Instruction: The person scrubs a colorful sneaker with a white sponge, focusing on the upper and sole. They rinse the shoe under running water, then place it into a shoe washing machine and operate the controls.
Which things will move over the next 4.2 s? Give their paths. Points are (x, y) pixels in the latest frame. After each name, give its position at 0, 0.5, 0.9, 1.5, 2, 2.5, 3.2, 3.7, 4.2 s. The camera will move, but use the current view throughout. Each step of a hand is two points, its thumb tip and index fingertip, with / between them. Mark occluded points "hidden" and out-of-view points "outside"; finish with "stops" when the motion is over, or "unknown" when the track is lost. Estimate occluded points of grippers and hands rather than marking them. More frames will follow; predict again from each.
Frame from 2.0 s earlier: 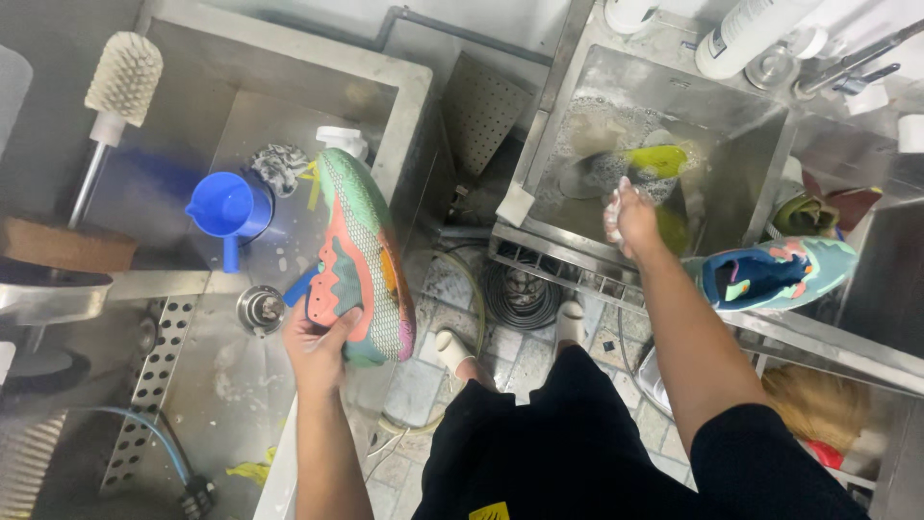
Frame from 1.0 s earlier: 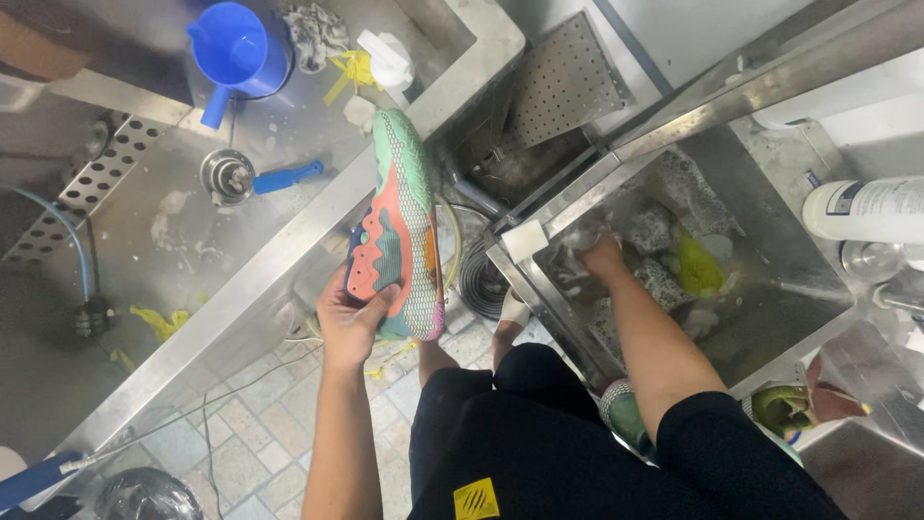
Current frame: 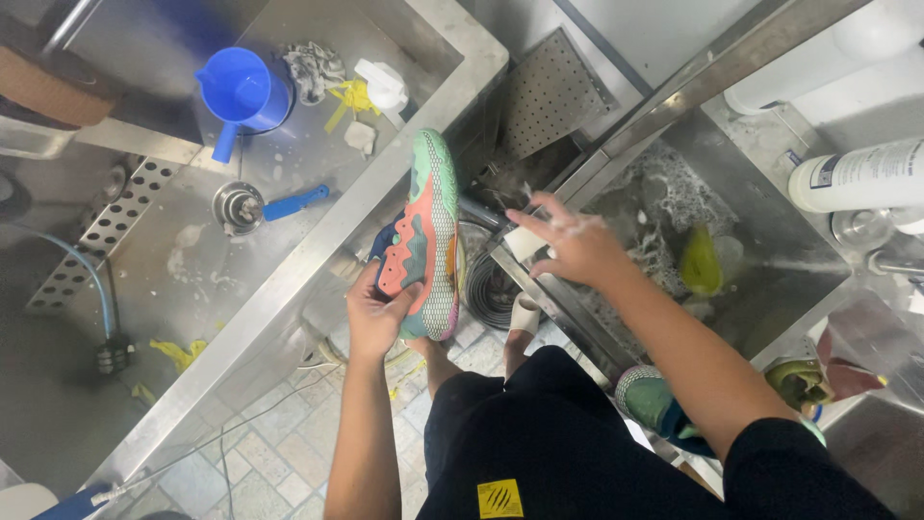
green and coral sneaker: (424, 238) (414, 239) (428, 242) (439, 240) (449, 245) (449, 258) (336, 309) (260, 301) (225, 322)
white sponge: (525, 241) (595, 216) (592, 259) (592, 270) (597, 269) (601, 269) (529, 160) (510, 155) (495, 155)
left hand: (417, 286)/(408, 267) (411, 282)/(402, 264) (422, 282)/(413, 271) (433, 283)/(423, 271) (443, 288)/(434, 269) (439, 301)/(431, 283) (332, 361)/(317, 351) (259, 348)/(245, 344) (227, 365)/(211, 352)
right hand: (528, 276)/(518, 219) (592, 186)/(596, 183) (581, 224)/(602, 222) (572, 250)/(604, 226) (577, 253)/(602, 224) (579, 251)/(597, 239) (504, 129)/(538, 96) (523, 124)/(561, 125) (506, 180)/(534, 168)

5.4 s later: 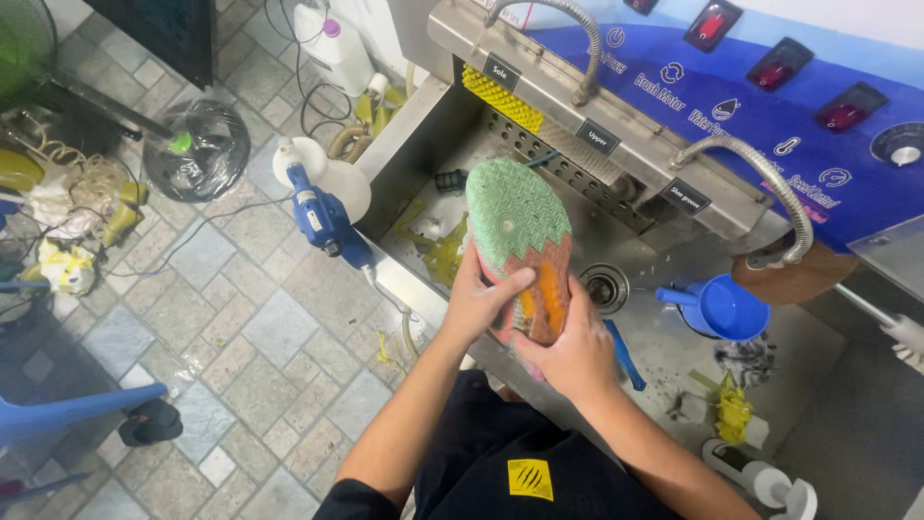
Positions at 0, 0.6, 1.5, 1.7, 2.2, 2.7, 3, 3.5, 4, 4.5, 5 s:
green and coral sneaker: (524, 257) (503, 241) (518, 230) (530, 243) (547, 248) (512, 257) (498, 262) (492, 252) (511, 268) (532, 298) (526, 287)
blue spray gun with white bottle: (323, 209) (323, 209) (323, 209) (275, 187) (276, 142) outside outside outside outside stops
left hand: (528, 276)/(501, 225) (492, 244)/(480, 210) (340, 258)/(294, 249) (340, 219)/(311, 211) (315, 191)/(301, 176) outside outside outside outside (598, 12)/(586, 0) (512, 216)/(508, 193)
right hand: (514, 334)/(567, 268) (561, 300)/(586, 251) (508, 276)/(520, 239) (523, 285)/(535, 250) (541, 280)/(558, 253) (498, 279)/(528, 263) (485, 278)/(523, 266) (478, 264)/(510, 257) (505, 268)/(522, 269) (524, 307)/(529, 300) (522, 299)/(540, 283)

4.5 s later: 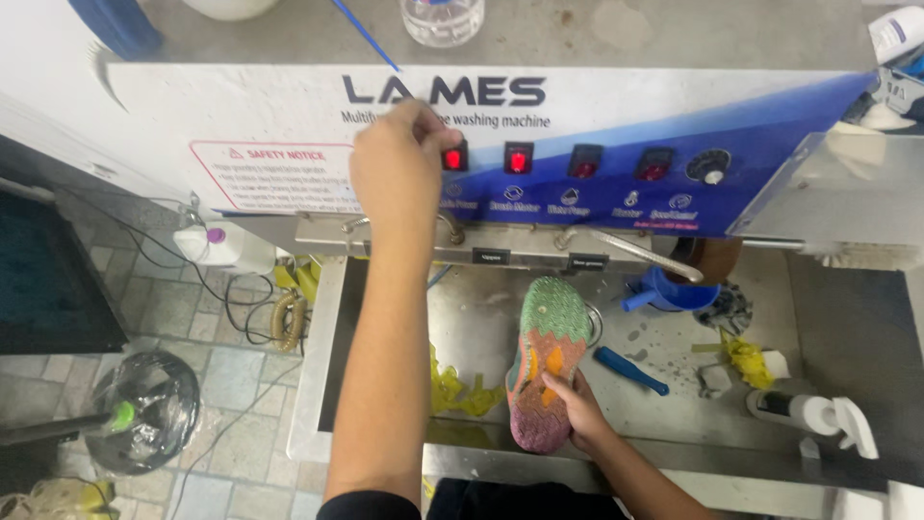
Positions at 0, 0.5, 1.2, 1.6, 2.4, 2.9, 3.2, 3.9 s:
green and coral sneaker: (547, 364) (536, 359) (438, 325) (441, 309) (435, 327) (435, 312) (433, 318) (438, 328)
left hand: (457, 141)/(440, 139) (487, 319)/(469, 297) (433, 297)/(417, 272) (437, 280)/(437, 267) (424, 331)/(414, 276) (428, 287)/(422, 271) (425, 304)/(419, 262) (429, 307)/(426, 285)
right hand: (547, 381)/(544, 364) (541, 376)/(544, 343) (436, 307)/(450, 287) (443, 283)/(442, 276) (444, 336)/(460, 297) (437, 291)/(457, 270) (437, 306)/(454, 276) (436, 323)/(453, 293)

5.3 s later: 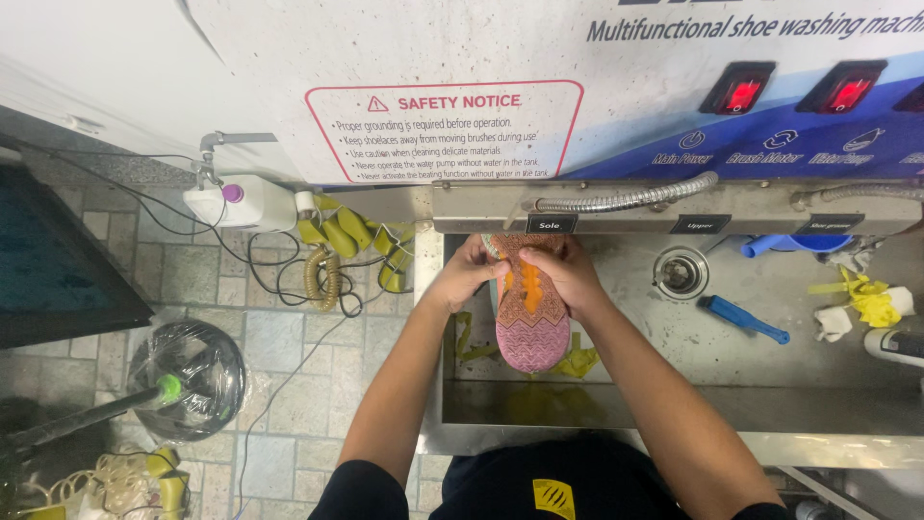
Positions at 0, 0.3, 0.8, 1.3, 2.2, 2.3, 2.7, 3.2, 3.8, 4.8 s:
green and coral sneaker: (530, 289) (532, 301) (521, 300) (524, 295) (537, 295) (540, 291) (542, 310) (550, 297) (542, 304) (530, 306)
left hand: (508, 267)/(507, 239) (511, 286)/(512, 248) (505, 256)/(500, 230) (511, 259)/(511, 239) (531, 326)/(529, 276) (534, 323)/(527, 273) (542, 294)/(529, 270) (545, 260)/(529, 241) (556, 278)/(528, 240) (520, 282)/(500, 242)
right hand: (526, 253)/(532, 233) (528, 270)/(532, 247) (523, 263)/(523, 246) (530, 249)/(529, 233) (544, 318)/(553, 272) (546, 309)/(551, 269) (551, 277)/(547, 256) (556, 247)/(540, 242) (558, 266)/(544, 254) (535, 274)/(535, 240)

